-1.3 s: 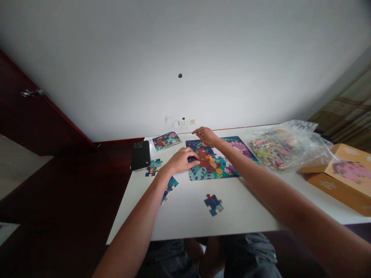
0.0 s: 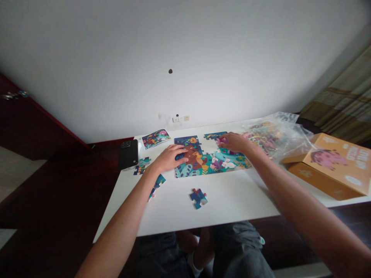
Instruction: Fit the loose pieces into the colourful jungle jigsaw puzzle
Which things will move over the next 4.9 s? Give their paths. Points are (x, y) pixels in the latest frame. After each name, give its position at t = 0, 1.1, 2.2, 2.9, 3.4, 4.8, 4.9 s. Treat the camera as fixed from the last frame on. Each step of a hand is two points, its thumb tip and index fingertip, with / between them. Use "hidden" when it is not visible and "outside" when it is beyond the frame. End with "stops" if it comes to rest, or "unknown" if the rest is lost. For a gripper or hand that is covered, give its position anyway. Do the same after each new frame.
dark blue puzzle piece with orange and teal details: (140, 170) (140, 170) (153, 167) (208, 140) (204, 145) stops
left hand: (188, 159)/(189, 152) (114, 126)/(124, 140) (129, 130)/(134, 140) (179, 150)/(180, 152) (185, 157)/(189, 153) stops

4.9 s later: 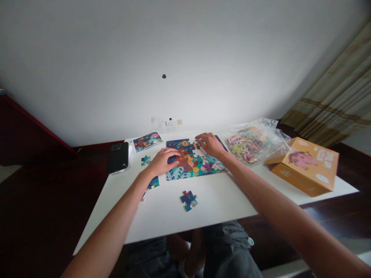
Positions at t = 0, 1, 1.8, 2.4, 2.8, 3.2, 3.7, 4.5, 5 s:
blue puzzle piece with red tab: (188, 200) (188, 200) (188, 200) (188, 200) (188, 200) (188, 200) (188, 200) (187, 198) (176, 178)
left hand: (178, 162)/(181, 157) (178, 162)/(181, 156) (141, 133)/(144, 146) (152, 162)/(154, 155) (154, 158)/(158, 150) (142, 131)/(142, 142) (156, 138)/(152, 149) (172, 148)/(166, 158) (169, 146)/(165, 155)
right hand: (199, 141)/(196, 140) (199, 148)/(195, 141) (201, 144)/(196, 142) (199, 145)/(195, 144) (197, 147)/(194, 146) (193, 151)/(188, 151) (188, 161)/(185, 160) (193, 208)/(185, 193) (179, 181)/(173, 181)

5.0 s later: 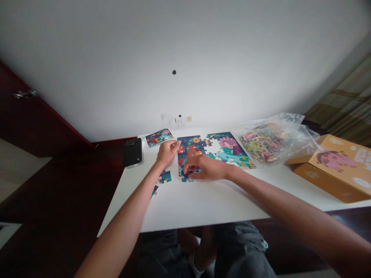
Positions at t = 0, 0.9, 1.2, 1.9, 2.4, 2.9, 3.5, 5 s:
blue puzzle piece with red tab: (188, 174) (212, 141) (209, 143) (210, 144) (214, 136) (206, 145) stops
blue and teal edge puzzle piece: (165, 177) (165, 177) (165, 177) (165, 177) (165, 177) (165, 177) (165, 177) (173, 168)
navy and turquoise puzzle piece with orange spot: (155, 190) (155, 190) (155, 190) (155, 190) (155, 190) (155, 190) (155, 190) (163, 170)
left hand: (181, 142)/(177, 152) (193, 157)/(195, 149) (196, 164)/(199, 153) (196, 164)/(199, 152) (196, 164)/(199, 153) (174, 136)/(177, 136) (153, 201)/(145, 182) (164, 173)/(158, 168)
right hand: (191, 177)/(185, 177) (213, 143)/(210, 140) (211, 147)/(206, 144) (211, 148)/(207, 148) (212, 136)/(209, 134) (205, 142)/(204, 143) stops

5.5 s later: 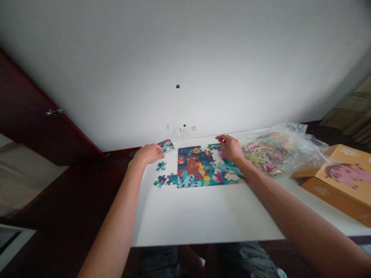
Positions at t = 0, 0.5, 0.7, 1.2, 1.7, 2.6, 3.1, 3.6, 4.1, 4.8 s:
blue and teal edge puzzle piece: (172, 180) (172, 180) (172, 180) (172, 180) (172, 180) (174, 165) (187, 159) (199, 148) (204, 147) (204, 148)
left hand: (164, 158)/(162, 155) (165, 166)/(169, 161) (161, 167)/(169, 162) (156, 166)/(166, 159) (174, 167)/(171, 168) (174, 164)/(176, 160) (190, 165)/(189, 157) (184, 164)/(189, 156) (192, 171)/(199, 166) (192, 171)/(198, 166)
right hand: (222, 142)/(215, 140) (223, 142)/(217, 139) (221, 144)/(217, 141) (217, 147)/(212, 145) (214, 149)/(210, 147) (208, 151)/(204, 150) (195, 163)/(194, 162) (205, 151)/(203, 150) (209, 149)/(206, 147) (207, 151)/(204, 150)

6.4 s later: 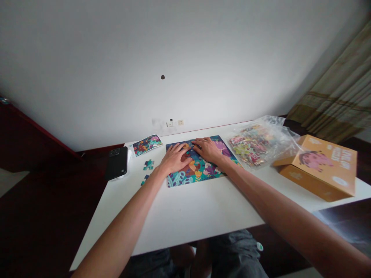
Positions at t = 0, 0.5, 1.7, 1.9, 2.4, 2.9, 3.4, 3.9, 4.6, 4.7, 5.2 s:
navy and turquoise puzzle piece with orange spot: (146, 180) (146, 180) (146, 180) (146, 180) (146, 180) (146, 180) (146, 180) (151, 183) (150, 167) (151, 165) (151, 163)
left hand: (191, 159)/(191, 148) (191, 160)/(190, 148) (190, 159)/(189, 148) (189, 159)/(188, 148) (193, 162)/(192, 148) (193, 161)/(191, 146) (157, 181)/(150, 168) (152, 188)/(150, 183) (149, 173)/(149, 170) (149, 171)/(151, 168) (151, 168)/(151, 163)
right hand: (193, 147)/(191, 143) (193, 148)/(190, 144) (202, 138)/(202, 138) (204, 137)/(204, 141) (199, 142)/(200, 141) (199, 142)/(200, 141) (208, 135)/(207, 138) (209, 135)/(210, 144) stops

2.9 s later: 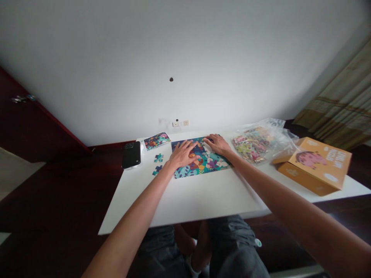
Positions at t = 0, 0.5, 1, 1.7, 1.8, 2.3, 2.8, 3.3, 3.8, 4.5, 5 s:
teal patterned puzzle piece: (159, 158) (159, 158) (159, 158) (159, 155) (159, 155) (159, 153) (194, 144) (197, 147) (200, 145) (203, 148) (200, 142)
navy and turquoise puzzle piece with orange spot: (157, 170) (157, 170) (161, 172) (161, 159) (162, 158) (161, 156) (192, 147) (196, 151) (198, 149) (190, 146) (191, 145)
left hand: (198, 156)/(197, 143) (167, 171)/(161, 160) (162, 177)/(160, 173) (159, 164)/(160, 162) (160, 163)/(161, 160) (160, 160)/(160, 156) (197, 144)/(192, 139) (200, 144)/(195, 146) (202, 146)/(202, 147) (193, 140)/(191, 138) (197, 142)/(196, 139)
right hand: (204, 140)/(205, 139) (213, 134)/(212, 137) (214, 133)/(215, 142) (214, 134)/(216, 143) (214, 134)/(215, 143) (213, 134)/(213, 143) (212, 135)/(211, 143) (210, 136)/(209, 142) (205, 145)/(200, 139) (206, 153)/(201, 152) (206, 142)/(204, 139)

